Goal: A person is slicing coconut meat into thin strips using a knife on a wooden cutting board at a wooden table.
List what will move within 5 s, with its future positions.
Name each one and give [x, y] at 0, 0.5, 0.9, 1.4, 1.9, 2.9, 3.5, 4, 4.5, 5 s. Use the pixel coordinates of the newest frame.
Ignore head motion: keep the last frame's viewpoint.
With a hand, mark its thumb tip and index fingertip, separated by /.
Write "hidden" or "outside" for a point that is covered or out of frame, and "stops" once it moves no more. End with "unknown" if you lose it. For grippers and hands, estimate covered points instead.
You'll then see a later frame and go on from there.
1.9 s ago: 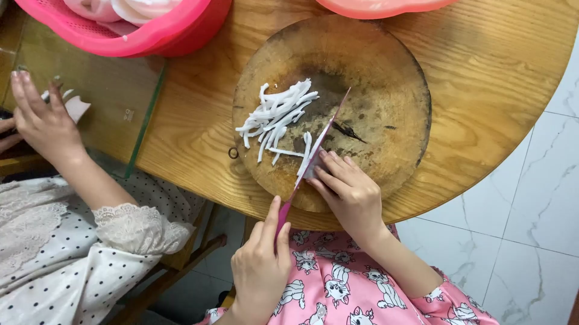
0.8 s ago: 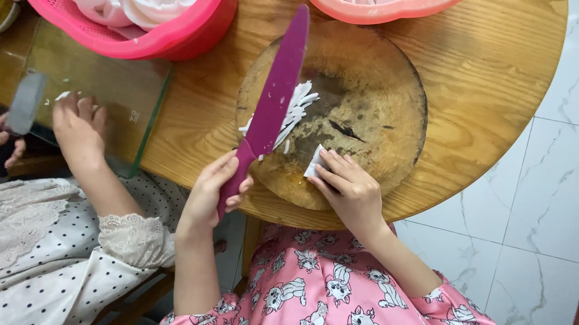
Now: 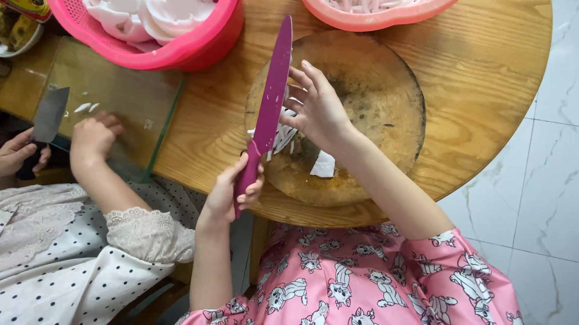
purple kitchen knife: [268, 117] [255, 112] [260, 113] [255, 105] [261, 122] [242, 143] [309, 171] [314, 170] [321, 164] [320, 166]
left hand: [243, 154]/[261, 168] [237, 149]/[255, 161] [243, 149]/[257, 166] [239, 148]/[256, 160] [248, 164]/[254, 184] [228, 182]/[242, 194] [294, 230]/[288, 206] [300, 230]/[293, 208] [308, 226]/[295, 202] [306, 226]/[297, 202]
right hand: [304, 63]/[281, 69] [291, 80]/[277, 78] [290, 102]/[275, 84] [298, 105]/[285, 87] [304, 72]/[283, 47] [305, 107]/[270, 78] [329, 169]/[330, 159] stops

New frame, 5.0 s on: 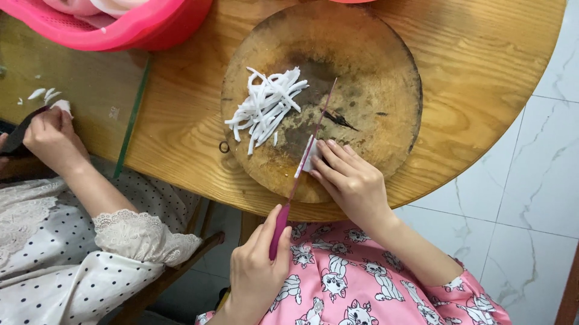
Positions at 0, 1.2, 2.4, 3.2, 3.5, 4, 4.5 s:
purple kitchen knife: [303, 166] [305, 164] [310, 162] [303, 158] [315, 162] stops
left hand: [289, 233]/[279, 206] [290, 230]/[282, 203] [296, 228]/[285, 202] [293, 225]/[279, 197] [302, 228]/[290, 199] [305, 214]/[292, 185] [303, 224]/[287, 194]
right hand: [315, 170]/[313, 159] [315, 169]/[316, 160] [320, 172]/[319, 164] [320, 172]/[319, 165] [320, 172]/[319, 164] [321, 172]/[321, 166] [321, 173]/[322, 169]

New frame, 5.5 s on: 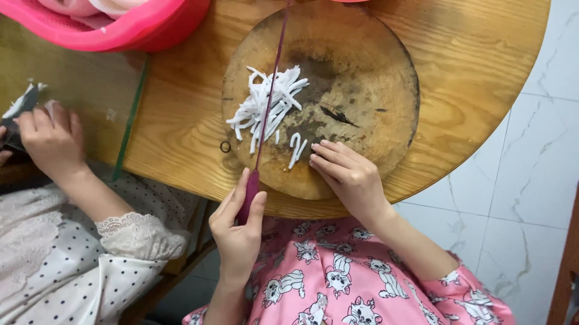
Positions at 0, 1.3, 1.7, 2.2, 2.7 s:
purple kitchen knife: [266, 117] [255, 122] [232, 126] [252, 113] [234, 107]
a few thin coconut strips: [297, 150] [297, 150] [274, 137] hidden hidden
left hand: [263, 195]/[247, 170] [230, 176]/[251, 160] [213, 180]/[235, 169] [229, 165]/[250, 151] [220, 162]/[233, 144]
right hand: [314, 165]/[313, 160] [311, 168]/[308, 175] [301, 140]/[283, 136] [274, 76]/[250, 78] [273, 62]/[245, 78]

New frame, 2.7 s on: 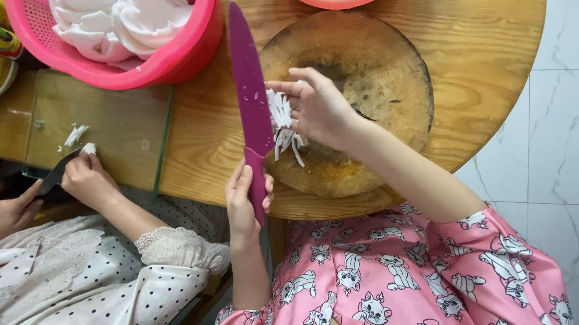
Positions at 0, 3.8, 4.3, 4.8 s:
purple kitchen knife: [255, 117] [276, 49] [277, 48] [261, 59]
left hand: [249, 169]/[258, 152] [248, 93]/[235, 77] stops

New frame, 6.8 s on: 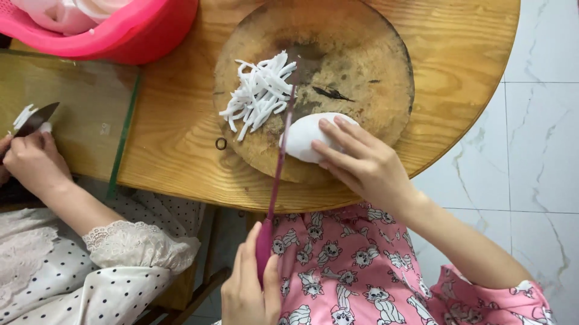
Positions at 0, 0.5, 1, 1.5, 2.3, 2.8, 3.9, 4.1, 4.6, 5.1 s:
purple kitchen knife: [279, 172] [304, 175] [315, 154] [317, 153] [208, 146] [204, 155] [219, 142] [223, 149] [242, 152] [288, 165]
large curved piece of coconut meat: [318, 137] [318, 136] [319, 137] [318, 137] [331, 136] [345, 129] [335, 149] [343, 144] [325, 124] [323, 136]
dome-shaped half piece of coconut meat: hidden hidden hidden hidden [300, 133] [289, 130] [330, 39] stops
left hand: [272, 257]/[258, 223] [298, 258]/[286, 224] [315, 231]/[301, 200] [315, 229]/[304, 198] [232, 262]/[203, 230] [226, 259]/[200, 228] [232, 244]/[210, 213] [234, 245]/[212, 214] [249, 242]/[228, 210] [289, 240]/[273, 206]
right hand: [325, 162]/[315, 142] [323, 164]/[321, 148] [323, 164]/[324, 150] [323, 163]/[324, 150] [308, 144]/[314, 96] [295, 142]/[287, 122] [339, 145]/[302, 130] [340, 148]/[314, 129] [335, 112]/[332, 103] [330, 143]/[330, 111]

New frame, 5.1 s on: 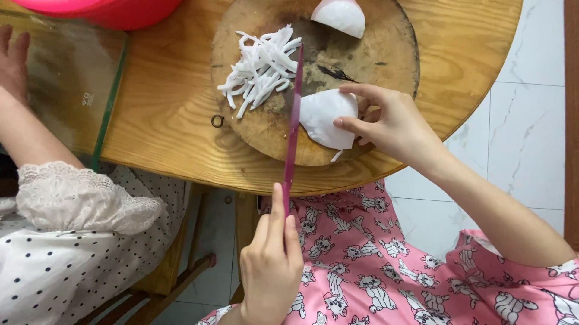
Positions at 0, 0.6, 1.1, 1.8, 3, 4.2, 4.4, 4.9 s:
purple kitchen knife: [292, 144] [304, 127] [294, 108] [309, 121] [310, 121] [282, 104] [281, 98] [278, 117]
large curved piece of coconut meat: [328, 117] [326, 119] [329, 118] [332, 120] [334, 121] [364, 81] [368, 71] [376, 65]
left hand: [290, 221]/[275, 187] [292, 212]/[302, 165] [293, 200]/[278, 167] [302, 203]/[307, 160] [308, 197]/[305, 160] [268, 173]/[250, 141] [274, 177]/[254, 142] [265, 182]/[257, 148]
right hand: [337, 123]/[337, 91] [333, 127]/[335, 94] [334, 125]/[338, 93] [333, 127]/[337, 95] [336, 127]/[338, 95] [385, 84]/[378, 76] [387, 78]/[380, 74] [402, 71]/[394, 69]

